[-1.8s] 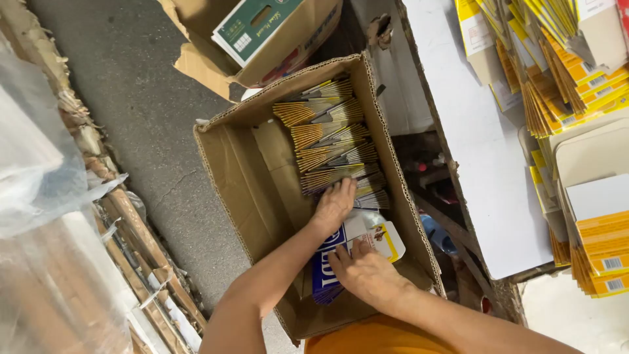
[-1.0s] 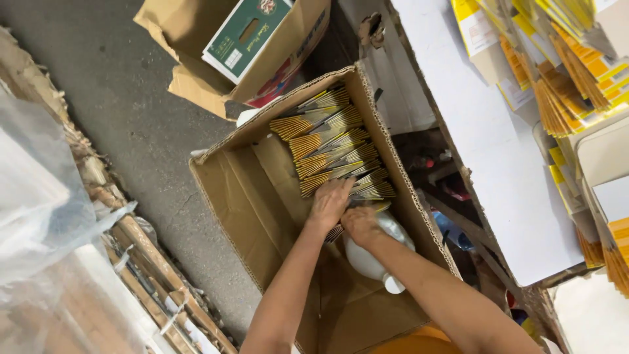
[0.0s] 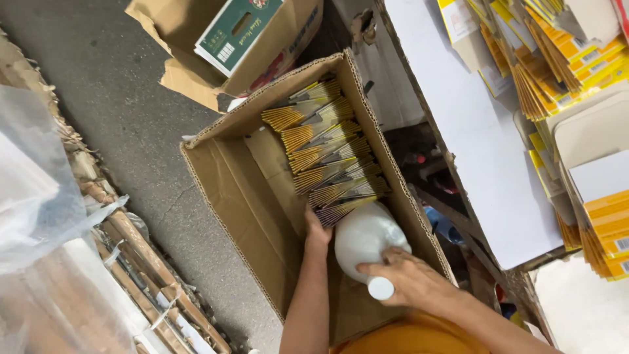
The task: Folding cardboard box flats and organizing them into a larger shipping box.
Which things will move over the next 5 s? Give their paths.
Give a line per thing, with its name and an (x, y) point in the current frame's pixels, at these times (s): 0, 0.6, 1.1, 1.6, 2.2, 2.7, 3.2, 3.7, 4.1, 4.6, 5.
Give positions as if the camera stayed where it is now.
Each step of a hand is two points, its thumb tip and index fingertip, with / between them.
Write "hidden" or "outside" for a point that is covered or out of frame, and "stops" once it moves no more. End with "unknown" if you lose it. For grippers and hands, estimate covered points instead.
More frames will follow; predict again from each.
white plastic jug: (371, 244) hidden hidden hidden outside outside outside outside hidden hidden hidden
bundle of blue and yellow box flats: (344, 208) (367, 232) (383, 249) (375, 254) (375, 254) (375, 254) (375, 254) (375, 254) hidden hidden hidden
stack of yellow printed box flats: (598, 187) (598, 187) (598, 187) (598, 187) outside outside outside hidden outside outside outside
left hand: (308, 197)/(322, 190) (327, 214)/(342, 207) (348, 226)/(363, 227) (298, 228)/(286, 227) (555, 156)/(524, 116) (627, 198)/(559, 143) outside/(582, 147) outside outside outside outside
right hand: (382, 300)/(360, 270) (555, 302)/(540, 247) unknown

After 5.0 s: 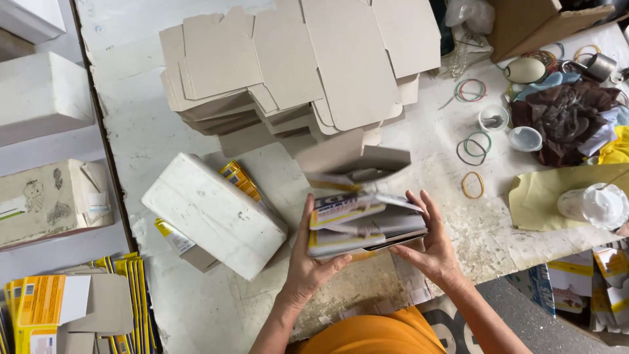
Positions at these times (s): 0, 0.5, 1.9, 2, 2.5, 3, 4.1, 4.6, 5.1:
stack of yellow printed box flats: (366, 218) (368, 232) (367, 266) (365, 273) (367, 271) (363, 275) (351, 168) (334, 238) outside
left hand: (350, 262)/(308, 200) (350, 265)/(310, 215) (340, 280)/(309, 238) (345, 283)/(311, 236) (347, 288)/(310, 240) (342, 295)/(307, 246) (335, 185)/(313, 163) (354, 243)/(337, 215) outside
right hand: (390, 253)/(422, 191) (392, 264)/(427, 205) (395, 276)/(432, 230) (392, 278)/(431, 229) (393, 280)/(433, 235) (395, 282)/(433, 241) (377, 188)/(414, 129) unknown

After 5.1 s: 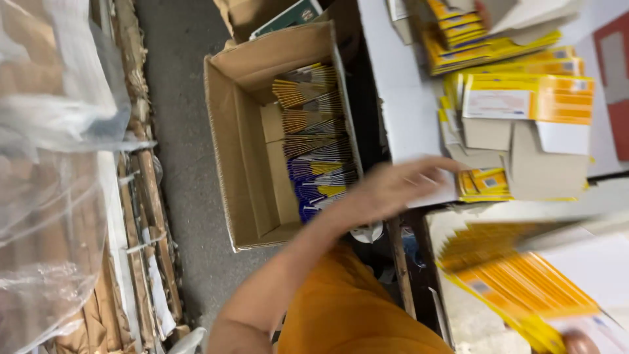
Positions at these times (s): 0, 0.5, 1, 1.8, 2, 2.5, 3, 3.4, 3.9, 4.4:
bundle of blue and yellow box flats: (322, 200) (322, 200) (322, 200) (295, 149) (290, 144) (318, 138) (318, 138) (318, 138) hidden hidden
stack of yellow printed box flats: (485, 286) (329, 154) (287, 122) (300, 197) (308, 207) (325, 199) (338, 191) (338, 191) hidden hidden
stack of yellow printed box flats: (526, 123) (526, 123) (526, 123) (526, 123) (526, 123) (526, 123) (497, 105) (501, 106) (574, 330) outside
left hand: (437, 193)/(456, 179) (308, 214)/(319, 192) (311, 206)/(324, 183) (299, 191)/(313, 191) (298, 188)/(315, 186) (311, 197)/(315, 199) (396, 161)/(409, 157) (384, 150)/(399, 140) (569, 316)/(586, 300) outside

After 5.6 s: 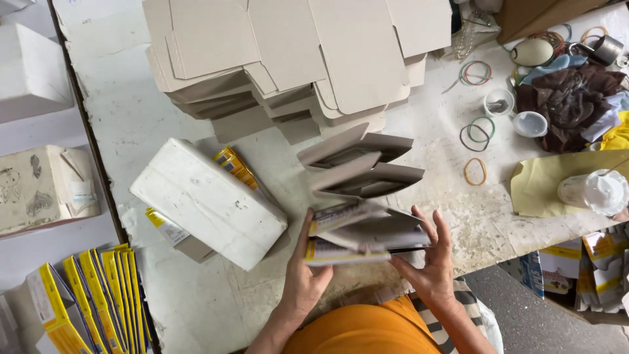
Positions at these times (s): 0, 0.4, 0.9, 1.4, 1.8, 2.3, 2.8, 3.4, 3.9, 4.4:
stack of yellow printed box flats: (366, 234) (370, 249) (368, 267) (368, 274) (366, 276) (367, 277) (366, 272) (355, 188) (390, 211) (319, 282)
left hand: (335, 262)/(309, 214) (344, 269)/(310, 221) (345, 280)/(309, 231) (338, 279)/(307, 233) (343, 284)/(309, 234) (344, 292)/(307, 238) (338, 291)/(309, 238) (335, 226)/(292, 199) (358, 239)/(332, 199) (325, 308)/(310, 268)
right hand: (389, 261)/(436, 212) (397, 265)/(440, 216) (392, 271)/(437, 227) (386, 278)/(435, 232) (389, 273)/(438, 233) (389, 280)/(441, 241) (384, 286)/(438, 242) (376, 214)/(446, 165) (390, 213)/(427, 162) (286, 330)/(269, 272)

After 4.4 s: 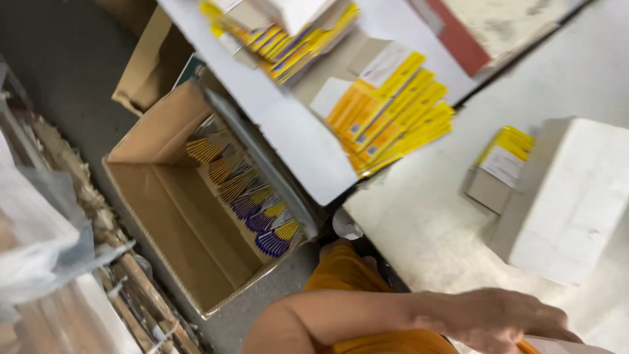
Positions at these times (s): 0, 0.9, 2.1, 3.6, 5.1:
stack of yellow printed box flats: (560, 346) (247, 224) (214, 193) (289, 253) hidden
stack of yellow printed box flats: (378, 108) (378, 108) (378, 108) (378, 108) outside
left hand: outside/(570, 332) (299, 244)/(306, 222) (202, 200)/(197, 180) (275, 235)/(287, 236) outside
right hand: (528, 339)/(585, 303) (292, 225)/(259, 211) (237, 195)/(261, 122) (298, 276)/(292, 247) outside

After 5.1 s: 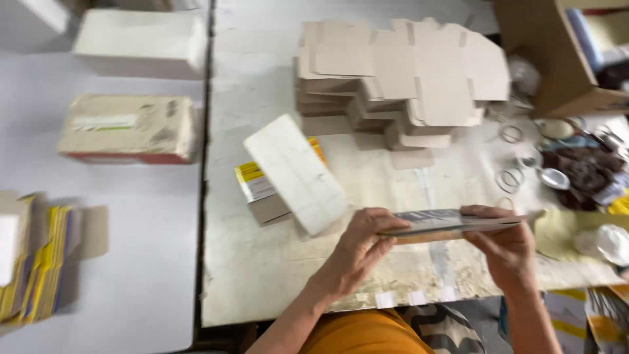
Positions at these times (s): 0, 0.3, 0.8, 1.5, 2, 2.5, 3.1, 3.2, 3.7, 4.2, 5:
stack of yellow printed box flats: (447, 224) (428, 223) (420, 222) (411, 233) (415, 234) (413, 251) (411, 247) (413, 251) (412, 269) (406, 266) (413, 186)
left hand: (393, 245)/(402, 227) (398, 239)/(392, 186) (386, 232)/(378, 187) (392, 234)/(381, 193) (395, 234)/(392, 189) (402, 248)/(387, 198) (392, 246)/(369, 202) (382, 254)/(371, 208) (392, 267)/(377, 216) (400, 269)/(372, 215) (407, 192)/(382, 153)
right hand: (467, 233)/(476, 212) (450, 257)/(486, 208) (442, 248)/(487, 205) (435, 255)/(490, 212) (434, 258)/(492, 224) (435, 268)/(486, 231) (434, 273)/(485, 244) (434, 273)/(485, 246) (439, 288)/(491, 254) (436, 286)/(497, 250) (433, 208)/(498, 167)

